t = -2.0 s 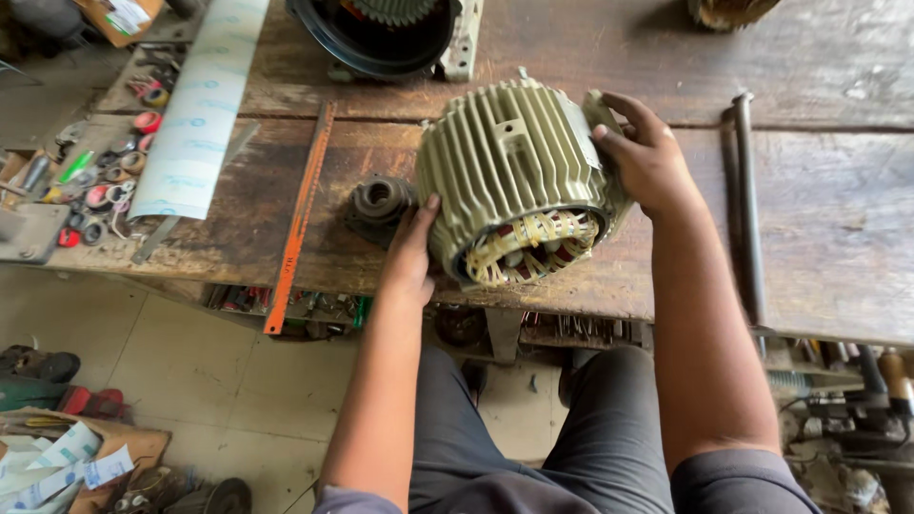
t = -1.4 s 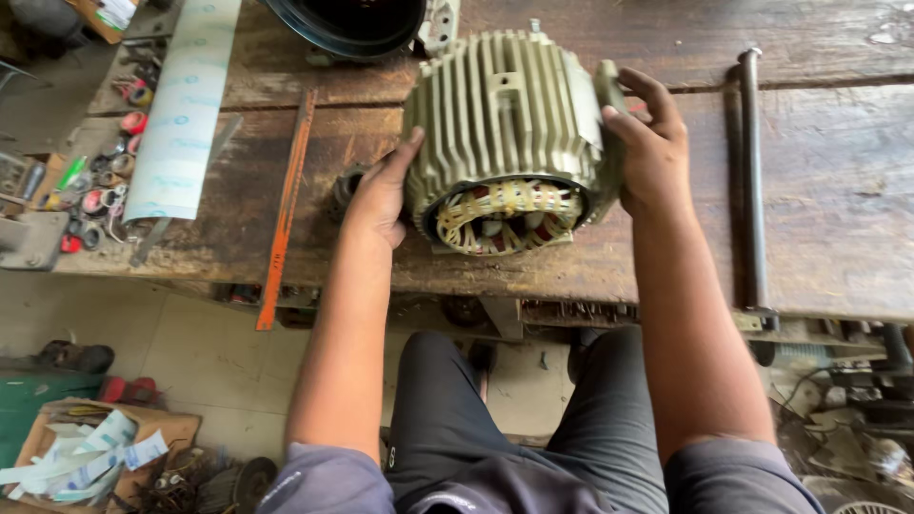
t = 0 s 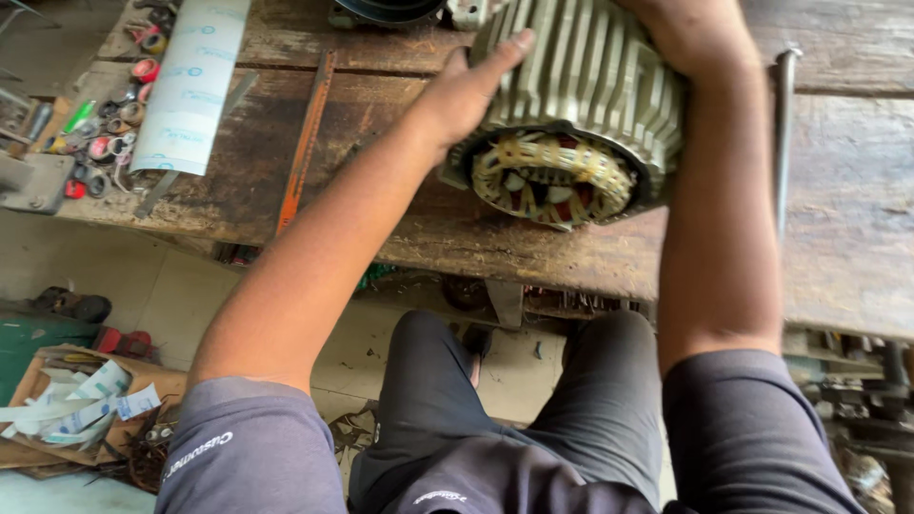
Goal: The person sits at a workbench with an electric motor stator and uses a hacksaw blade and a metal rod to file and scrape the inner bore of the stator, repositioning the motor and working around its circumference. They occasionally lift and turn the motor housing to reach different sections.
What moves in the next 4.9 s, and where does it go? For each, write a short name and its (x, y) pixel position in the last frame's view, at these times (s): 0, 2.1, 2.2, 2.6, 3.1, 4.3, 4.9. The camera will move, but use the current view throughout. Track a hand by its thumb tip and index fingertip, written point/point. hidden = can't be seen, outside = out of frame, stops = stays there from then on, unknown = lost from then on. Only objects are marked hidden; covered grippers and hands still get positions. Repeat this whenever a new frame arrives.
green finned motor stator: (568, 93) (555, 108) (549, 115) (530, 183) stops
orange hacksaw blade: (306, 146) (306, 146) (306, 146) (306, 146) (304, 175) (286, 273) (444, 353)
dark metal rod: (784, 157) (784, 157) (784, 157) (784, 157) (784, 157) (779, 234) (667, 438)
left hand: (520, 48)/(489, 45) (435, 88)/(474, 86) (428, 82)/(457, 71) (398, 261)/(379, 243) (289, 239)/(283, 236) (290, 327)/(301, 341) (409, 407)/(422, 404)

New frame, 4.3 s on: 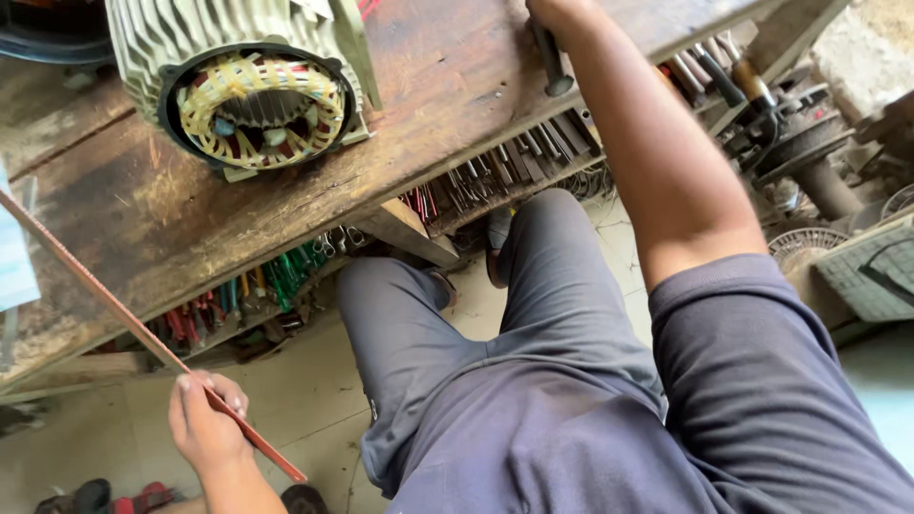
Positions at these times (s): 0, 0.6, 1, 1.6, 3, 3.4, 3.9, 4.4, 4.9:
orange hacksaw blade: (143, 331) (331, 312) (335, 252) (373, 200) (370, 181) (365, 180) (366, 176) (362, 175) (370, 167)
dark metal rod: (540, 26) (530, 249) (472, 298) (410, 200) (411, 144) (402, 133) (399, 132) (385, 131) (403, 125)
left hand: (188, 377)/(209, 383) (344, 375)/(355, 366) (341, 261)/(360, 281) (365, 200)/(389, 215) (359, 189)/(390, 206) (352, 187)/(383, 204) (351, 183)/(383, 194) (343, 181)/(375, 192) (355, 179)/(387, 184)
right hand: outside (560, 312)/(540, 257) (512, 341)/(494, 267) (443, 237)/(412, 176) (411, 161)/(376, 109) (394, 153)/(358, 100) (390, 143)/(352, 92) (369, 142)/(336, 90) (392, 144)/(366, 93)

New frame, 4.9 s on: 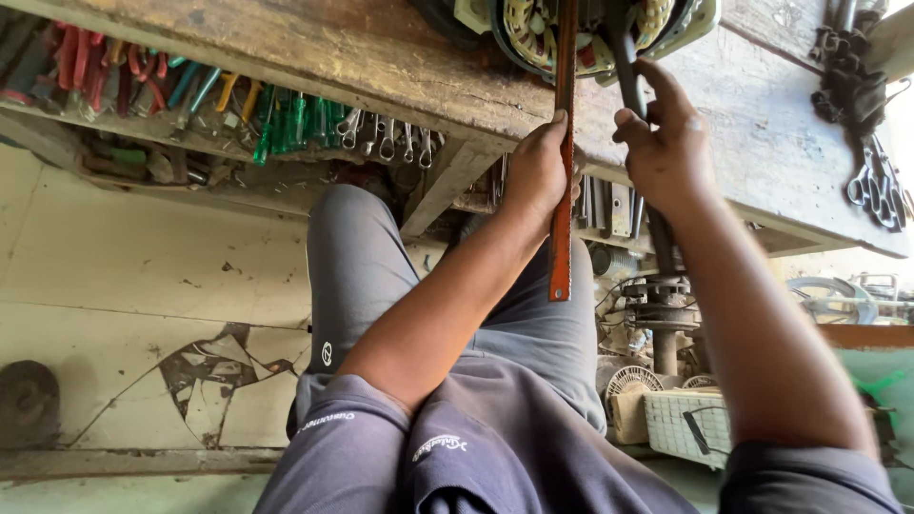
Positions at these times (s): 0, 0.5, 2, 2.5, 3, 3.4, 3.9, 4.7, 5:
orange hacksaw blade: (564, 117) (562, 103) (555, 128) (555, 139) (567, 120) (566, 117) (568, 133) (565, 122) (578, 118)
dark metal rod: (637, 114) (612, 102) (635, 154) (635, 152) (638, 119) (621, 119) (640, 193) (622, 188) (636, 172)
left hand: (558, 116)/(578, 143) (554, 107)/(571, 140) (550, 126)/(561, 158) (553, 126)/(566, 165) (562, 105)/(580, 139) (561, 103)/(579, 138) (567, 125)/(579, 160) (560, 118)/(575, 155) (585, 118)/(592, 138)
right hand: (619, 119)/(638, 66) (612, 108)/(630, 51) (630, 205)/(644, 150) (627, 180)/(639, 126) (628, 142)/(642, 87) (618, 130)/(633, 77) (647, 237)/(655, 184) (620, 234)/(634, 182) (631, 221)/(651, 169)

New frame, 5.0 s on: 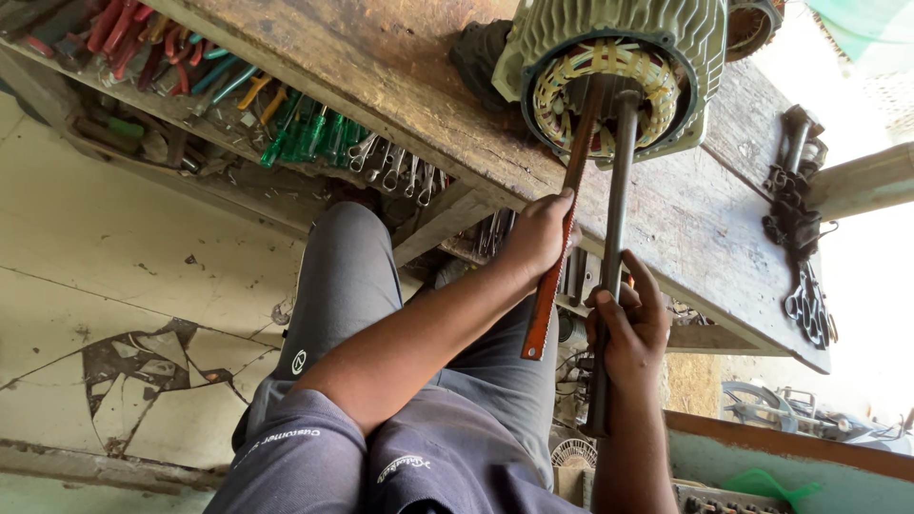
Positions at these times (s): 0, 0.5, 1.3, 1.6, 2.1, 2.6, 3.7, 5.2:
orange hacksaw blade: (568, 197) (570, 198) (578, 206) (573, 213) (573, 214) (575, 220) (577, 206) (580, 206)
dark metal rod: (613, 254) (612, 269) (624, 240) (634, 239) (626, 234) (635, 242) (640, 243) (636, 200)
right hand: (603, 297)/(626, 255) (600, 307)/(625, 267) (613, 283)/(638, 242) (623, 262)/(635, 216) (624, 268)/(640, 225) (634, 268)/(639, 219) (633, 285)/(655, 239) (620, 205)/(638, 158)

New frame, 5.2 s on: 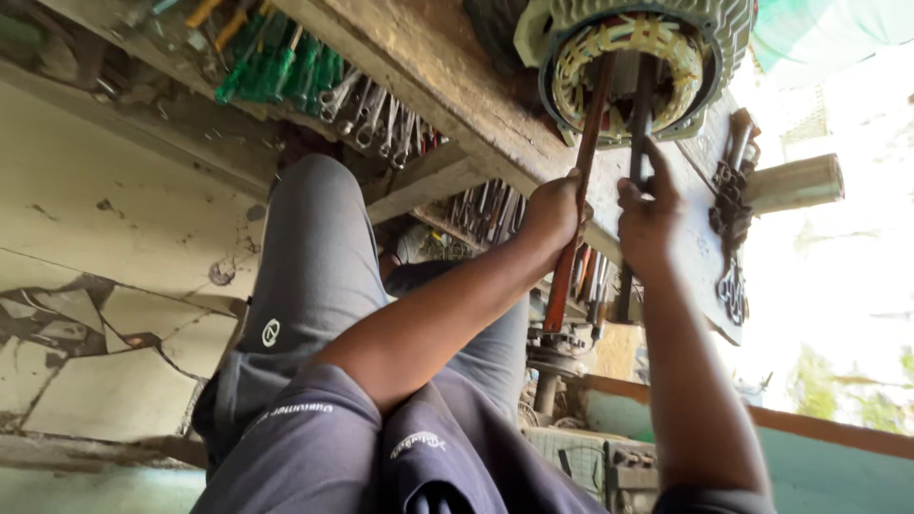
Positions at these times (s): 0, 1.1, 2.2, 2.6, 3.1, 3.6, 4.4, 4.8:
orange hacksaw blade: (580, 183) (582, 182) (577, 185) (570, 189) (569, 189) (561, 202) (558, 213) (342, 183)
dark metal rod: (636, 183) (641, 180) (626, 198) (614, 200) (631, 243) (623, 211) (631, 259) (636, 336)
left hand: (576, 172)/(586, 200) (579, 172)/(593, 198) (574, 173)/(584, 204) (569, 177)/(581, 207) (565, 190)/(580, 197) (558, 192)/(568, 216) (563, 188)/(552, 227) (305, 261)/(296, 258)
right hand: (620, 186)/(643, 141) (626, 182)/(648, 135) (620, 200)/(642, 158) (614, 215)/(635, 175) (628, 272)/(641, 226) (616, 230)/(635, 186) (636, 292)/(638, 252) (627, 349)/(648, 319)

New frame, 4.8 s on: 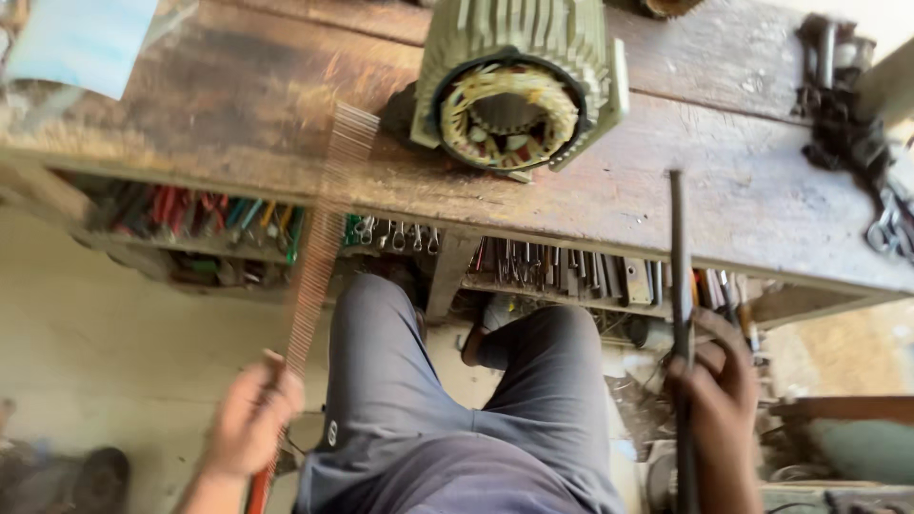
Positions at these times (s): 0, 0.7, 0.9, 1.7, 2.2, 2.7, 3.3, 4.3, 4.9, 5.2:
orange hacksaw blade: (307, 303) (291, 106) stops
dark metal rod: (683, 343) (671, 151) stops
left hand: (296, 369)/(298, 368) (329, 118)/(301, 97) (462, 169)/(454, 152) (475, 191)/(476, 163) (477, 193)/(474, 176) (479, 188)/(477, 172) (485, 182)/(480, 168) stops
right hand: (676, 362)/(699, 318) (622, 195)/(634, 172) (502, 205)/(509, 167) (487, 199)/(489, 142) (495, 193)/(505, 138) (492, 181)/(503, 134) (479, 188)/(498, 131) (484, 196)/(494, 139) stops

